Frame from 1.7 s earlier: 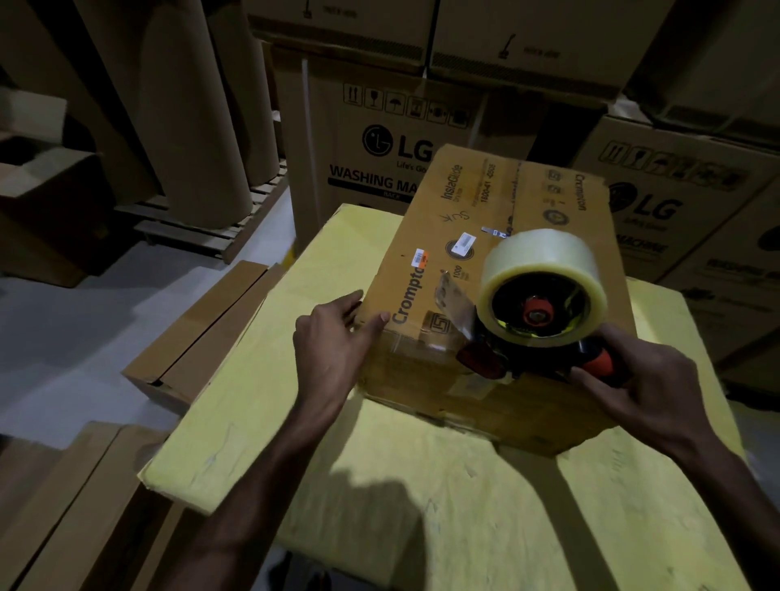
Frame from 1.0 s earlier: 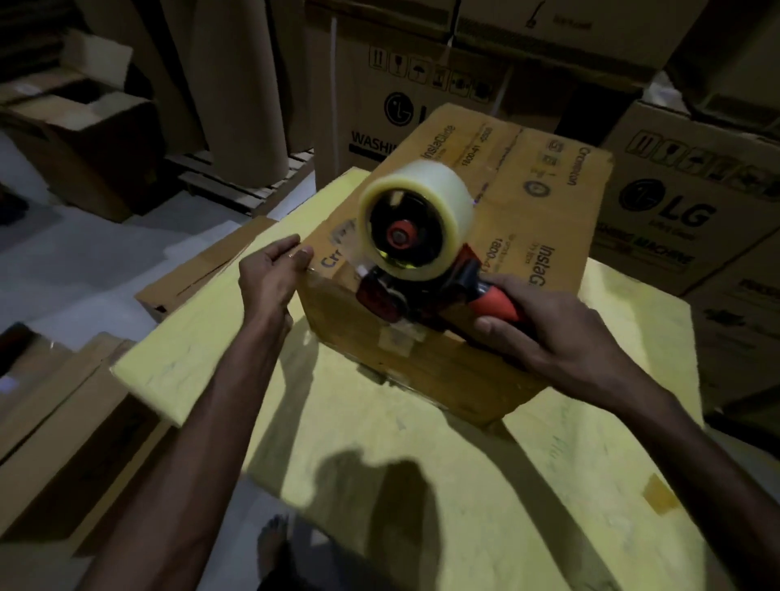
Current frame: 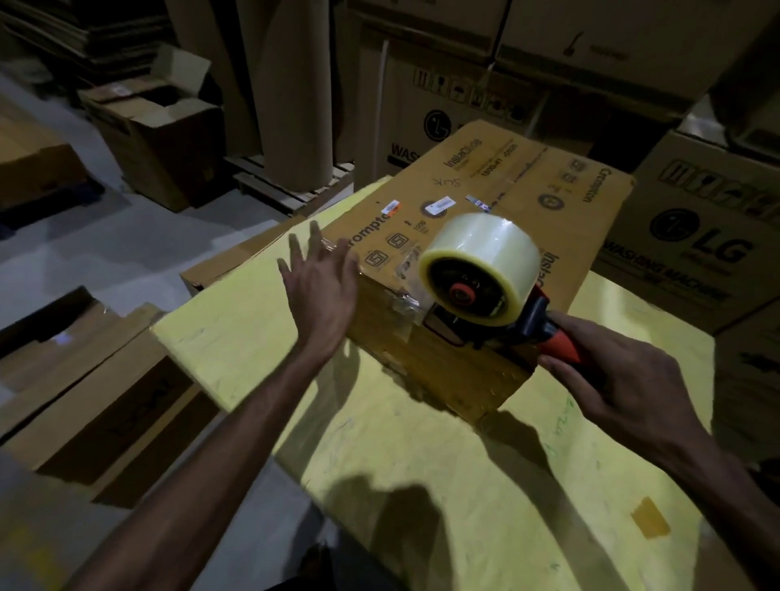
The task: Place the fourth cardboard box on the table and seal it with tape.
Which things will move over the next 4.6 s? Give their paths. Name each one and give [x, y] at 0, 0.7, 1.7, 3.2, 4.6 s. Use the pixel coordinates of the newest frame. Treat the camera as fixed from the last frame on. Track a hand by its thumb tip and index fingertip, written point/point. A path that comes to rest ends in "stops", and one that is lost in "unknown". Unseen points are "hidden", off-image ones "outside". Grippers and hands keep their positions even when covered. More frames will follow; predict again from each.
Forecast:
red and black tape dispenser: [485, 299] [507, 313] [581, 367] [564, 426] [525, 499]
left hand: [349, 251]/[343, 239] [418, 312]/[425, 297] [468, 375]/[472, 329] [489, 367]/[480, 321] [411, 293]/[434, 280]
right hand: [550, 365]/[549, 309] [580, 382]/[575, 323] [683, 436]/[672, 372] [576, 484]/[596, 463] [567, 366]/[541, 296]

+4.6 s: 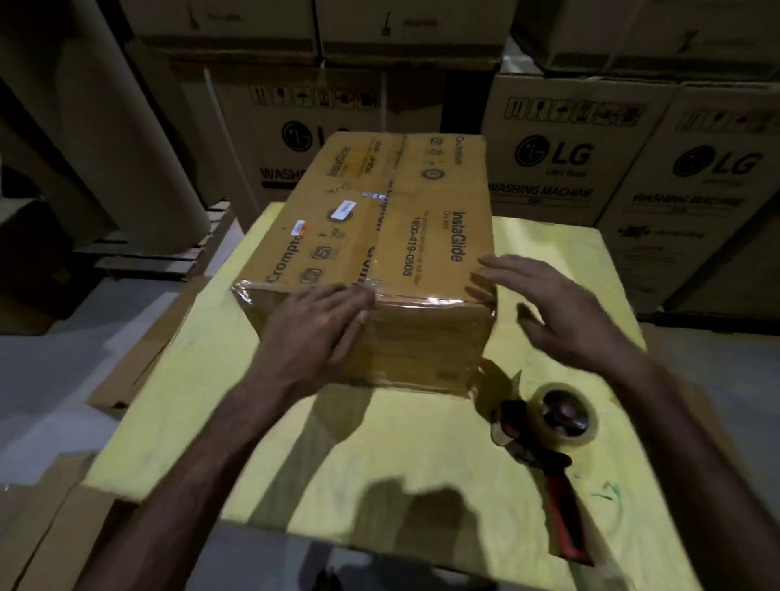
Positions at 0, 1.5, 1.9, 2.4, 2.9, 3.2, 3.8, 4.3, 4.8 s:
printed Crompton cardboard box: [380, 250] [380, 250] [380, 250] [380, 250] [380, 250] [380, 250] [379, 248] [375, 172] [610, 140]
left hand: [363, 316]/[377, 293] [260, 324]/[281, 298] [323, 307]/[333, 290] [370, 308]/[372, 287] [293, 303]/[310, 267] [266, 315]/[285, 262] [294, 258]/[311, 268] [280, 241]/[282, 217] [506, 271]/[462, 217]
right hand: [521, 314]/[475, 265] [474, 334]/[454, 305] [396, 306]/[396, 274] [369, 310]/[374, 261] [465, 312]/[454, 284] [476, 321]/[469, 286] [446, 273]/[456, 267] [451, 275]/[474, 241] [713, 328]/[714, 273]

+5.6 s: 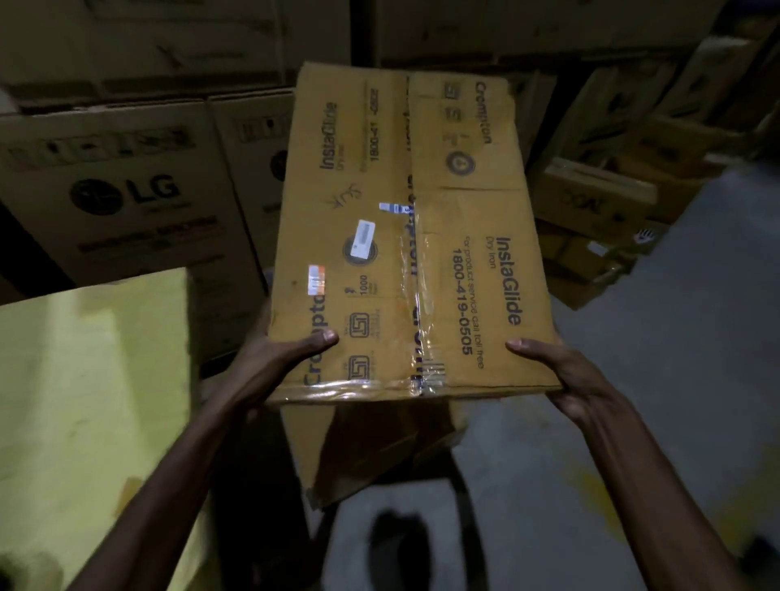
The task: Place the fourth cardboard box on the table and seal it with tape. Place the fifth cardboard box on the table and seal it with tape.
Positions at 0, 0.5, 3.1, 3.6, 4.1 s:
printed Crompton cardboard box: [408, 238] [452, 265] [416, 341] stops
left hand: [338, 338]/[314, 299] [432, 303]/[404, 287] [291, 399]/[272, 372] outside unknown
right hand: [508, 347]/[509, 309] [528, 287]/[525, 267] unknown

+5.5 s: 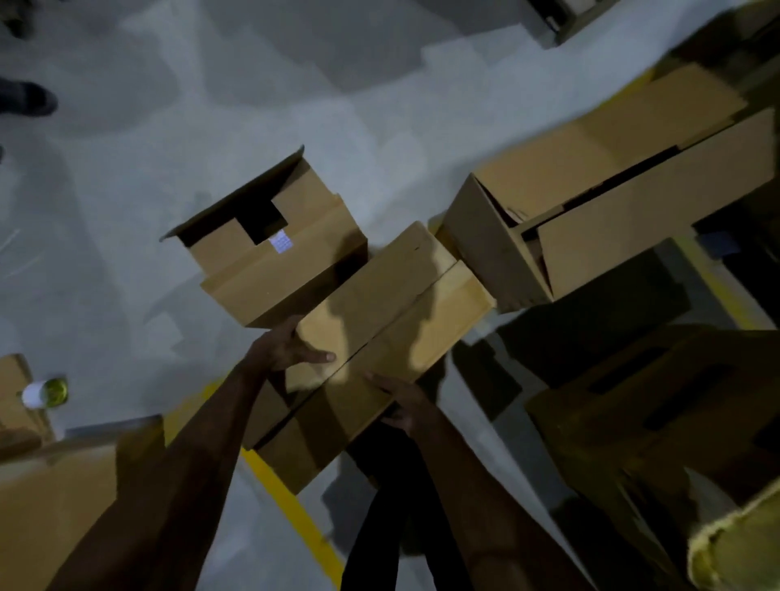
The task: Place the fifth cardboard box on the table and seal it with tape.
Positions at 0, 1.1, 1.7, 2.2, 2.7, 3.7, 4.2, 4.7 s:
long plain cardboard box: [366, 353] hidden hidden hidden hidden outside stops

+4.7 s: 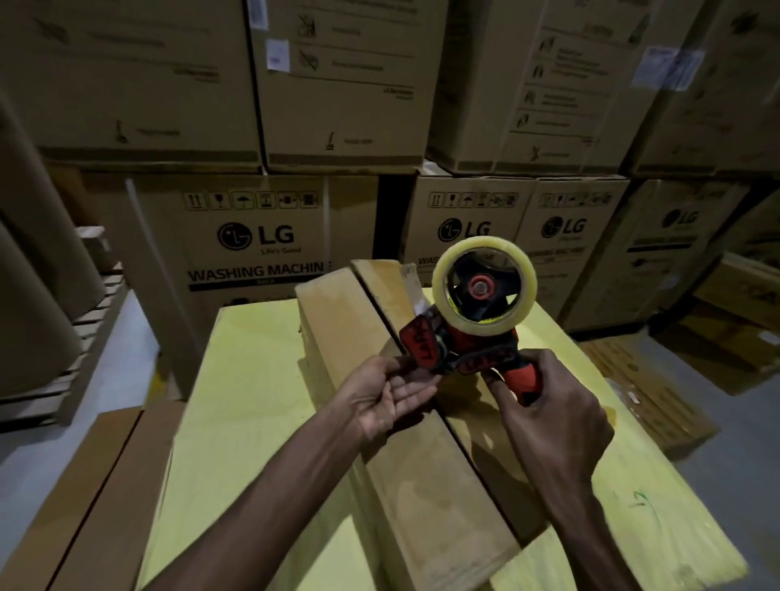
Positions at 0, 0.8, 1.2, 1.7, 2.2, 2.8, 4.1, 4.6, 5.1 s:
red and black tape dispenser: [473, 317] [429, 305] [422, 272] [430, 260] [409, 263] [386, 251] [352, 249] [357, 250] [355, 255]
left hand: [403, 366]/[427, 372] [383, 351]/[394, 356] [378, 318]/[388, 323] [374, 313]/[381, 320] [369, 314]/[373, 312] [353, 277]/[355, 278] [335, 263]/[332, 268] [336, 272]/[344, 273] [340, 270]/[347, 273]
right hand: [488, 379]/[517, 360] [454, 367]/[482, 341] [448, 333]/[476, 310] [453, 320]/[482, 295] [434, 318]/[463, 301] [400, 317]/[423, 300] [366, 304]/[380, 294] [370, 307]/[383, 297] [369, 310]/[383, 297]

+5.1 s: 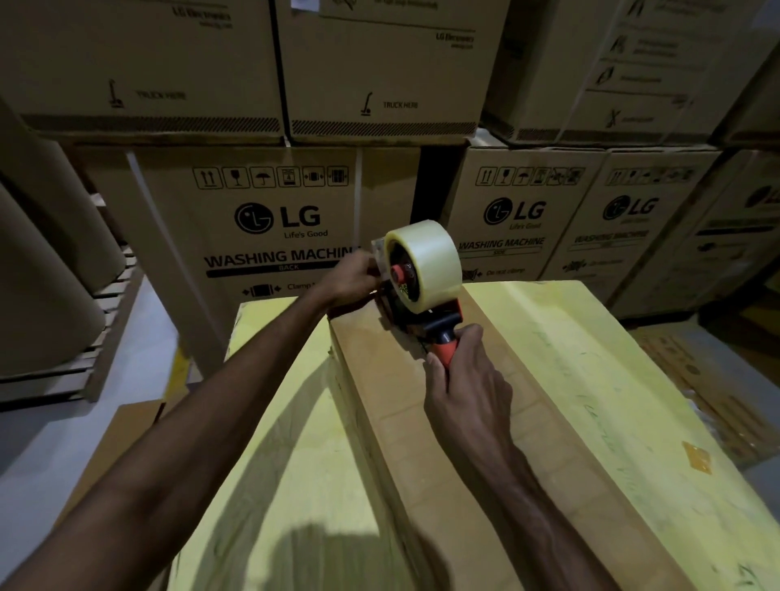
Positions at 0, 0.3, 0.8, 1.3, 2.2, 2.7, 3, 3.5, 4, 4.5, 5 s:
red and black tape dispenser: [420, 286] [417, 284] [443, 322] [453, 341] [500, 402] [505, 420] [561, 494] [570, 496] [619, 582] outside outside
left hand: [385, 282]/[393, 285] [378, 287]/[379, 293] [395, 286]/[376, 309] [413, 331]/[429, 324] [439, 360]/[452, 328] [445, 390]/[462, 379] [450, 396]/[466, 352] outside/[496, 461] [489, 590]/[509, 448] outside/[566, 536] outside/[565, 540]
right hand: [431, 353]/[450, 337] [430, 353]/[449, 328] [459, 396]/[476, 369] [468, 418]/[490, 384] [518, 492]/[550, 473] [524, 517]/[560, 499] outside/[636, 587] outside outside outside outside

